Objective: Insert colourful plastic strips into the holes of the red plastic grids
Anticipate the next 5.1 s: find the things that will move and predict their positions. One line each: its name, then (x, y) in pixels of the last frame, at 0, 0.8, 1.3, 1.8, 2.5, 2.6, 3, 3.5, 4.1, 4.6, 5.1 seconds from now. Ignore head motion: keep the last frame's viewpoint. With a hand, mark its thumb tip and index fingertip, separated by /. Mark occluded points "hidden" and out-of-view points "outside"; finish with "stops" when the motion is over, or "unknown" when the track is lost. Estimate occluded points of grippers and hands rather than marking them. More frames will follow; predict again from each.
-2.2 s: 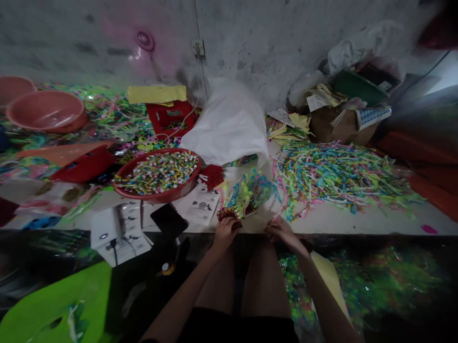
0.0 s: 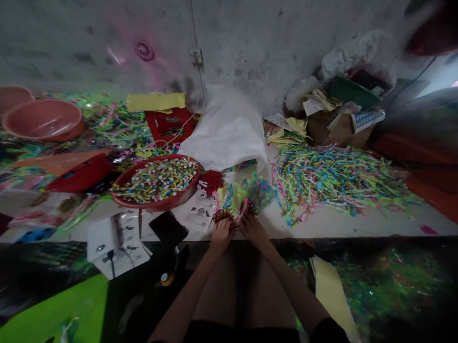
red plastic grid with mostly blue strips: (275, 220) (275, 220) (275, 220) (275, 220) (268, 227) stops
pale green plastic strip: hidden hidden (291, 203) (302, 209) (271, 222) (271, 222) (269, 223) (267, 214) (262, 209) hidden hidden
left hand: (236, 228)/(233, 222) (260, 244)/(263, 232) (259, 244)/(263, 231) (251, 249)/(256, 237) (256, 254)/(256, 238) (256, 254)/(256, 238) (255, 254)/(256, 239) (254, 251)/(257, 238) (256, 244)/(256, 230) stops
right hand: (242, 228)/(240, 218) (299, 216)/(293, 206) (299, 217)/(289, 213) (306, 207)/(305, 210) (270, 222)/(266, 222) (270, 223)/(267, 225) (269, 224)/(266, 229) (264, 219)/(261, 223) (262, 219)/(259, 222) (301, 218)/(302, 225) unknown

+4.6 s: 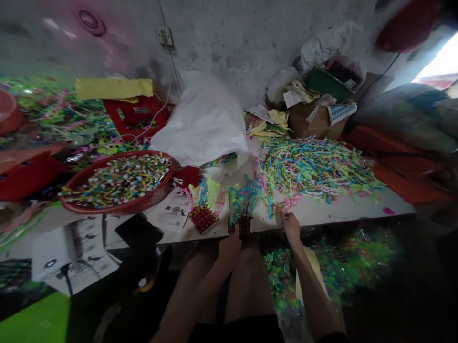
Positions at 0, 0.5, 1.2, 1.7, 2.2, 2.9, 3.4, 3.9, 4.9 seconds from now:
red plastic grid with mostly blue strips: (241, 225) (242, 227) (238, 225) (236, 224) (232, 225) (232, 225) (236, 224) (239, 225) (246, 222)
pink plastic strip: (287, 205) (280, 210) (265, 219) (249, 223) (244, 214) (241, 215) hidden hidden hidden
left hand: (237, 238)/(237, 224) (238, 238)/(236, 223) (233, 251)/(233, 233) (233, 253)/(233, 234) (230, 230)/(229, 224) (230, 229)/(228, 228) (230, 230)/(228, 229) (236, 227)/(229, 225) (232, 227)/(228, 227)

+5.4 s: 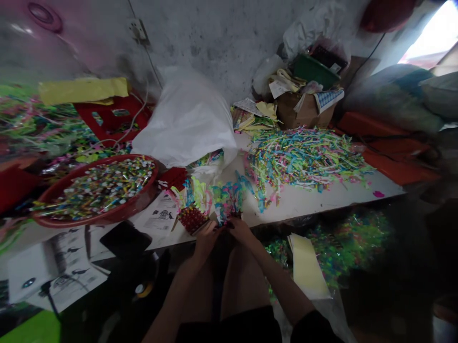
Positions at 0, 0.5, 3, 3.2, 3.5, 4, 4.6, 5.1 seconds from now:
right hand: (225, 228)/(223, 223) (277, 198)/(280, 201) (224, 223)/(222, 220) unknown

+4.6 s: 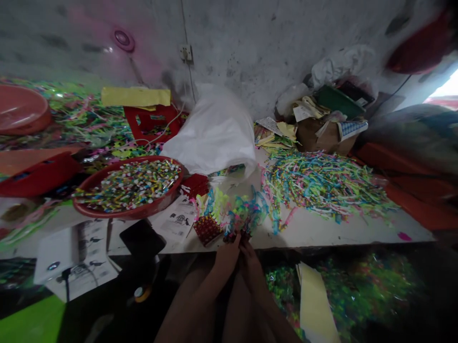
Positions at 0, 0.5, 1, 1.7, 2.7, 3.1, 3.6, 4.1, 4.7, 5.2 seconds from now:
blue plastic strip: (275, 222) (275, 222) (266, 225) (253, 230) (250, 224) hidden hidden hidden hidden hidden
pink plastic strip: (288, 219) (288, 219) (288, 219) (288, 219) (288, 219) (288, 219) (289, 222) (289, 238) (260, 234) (259, 237)
left hand: (235, 247)/(239, 232) (233, 251)/(238, 232) (237, 264)/(241, 246) (238, 264)/(242, 247) (238, 255)/(241, 234) (236, 252)/(244, 232) (237, 255)/(244, 233) (239, 258)/(244, 233) stops
right hand: (246, 256)/(241, 244) (281, 220)/(282, 224) unknown

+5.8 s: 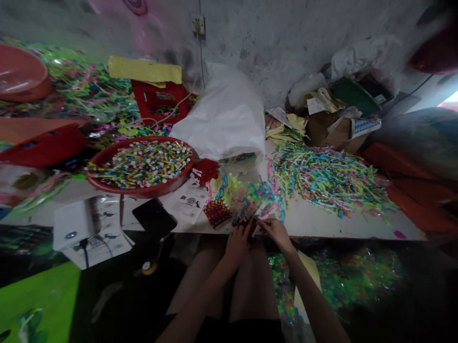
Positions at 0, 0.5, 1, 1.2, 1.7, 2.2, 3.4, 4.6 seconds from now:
light blue plastic strip: (282, 209) (282, 209) (282, 209) (282, 209) (303, 214) (277, 221) (277, 221) (261, 214)
left hand: (244, 241)/(251, 220) (244, 241)/(250, 220) (243, 241)/(250, 220) (244, 240)/(249, 221) (246, 241)/(249, 222) (245, 241)/(248, 228) (253, 237)/(256, 228) (251, 237)/(258, 226)
right hand: (257, 221)/(258, 227) (255, 220)/(258, 230) (265, 221)/(268, 226) (278, 219)/(283, 213) (314, 208)/(311, 209) (290, 215)/(287, 215) (290, 216)/(287, 215) (261, 220)/(260, 226)

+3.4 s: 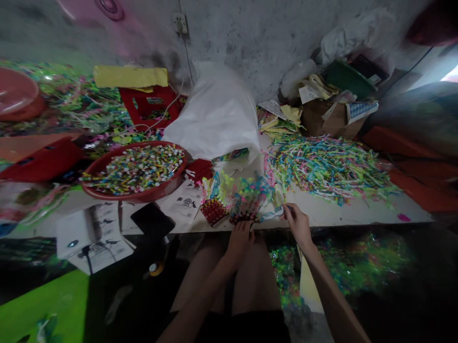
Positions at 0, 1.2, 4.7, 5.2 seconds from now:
light blue plastic strip: (271, 214) (257, 208) hidden hidden
light green plastic strip: hidden hidden (277, 197) (295, 185)
right hand: (283, 208)/(281, 207) (256, 214)/(257, 220) (275, 204)/(277, 201) (300, 185)/(300, 186)

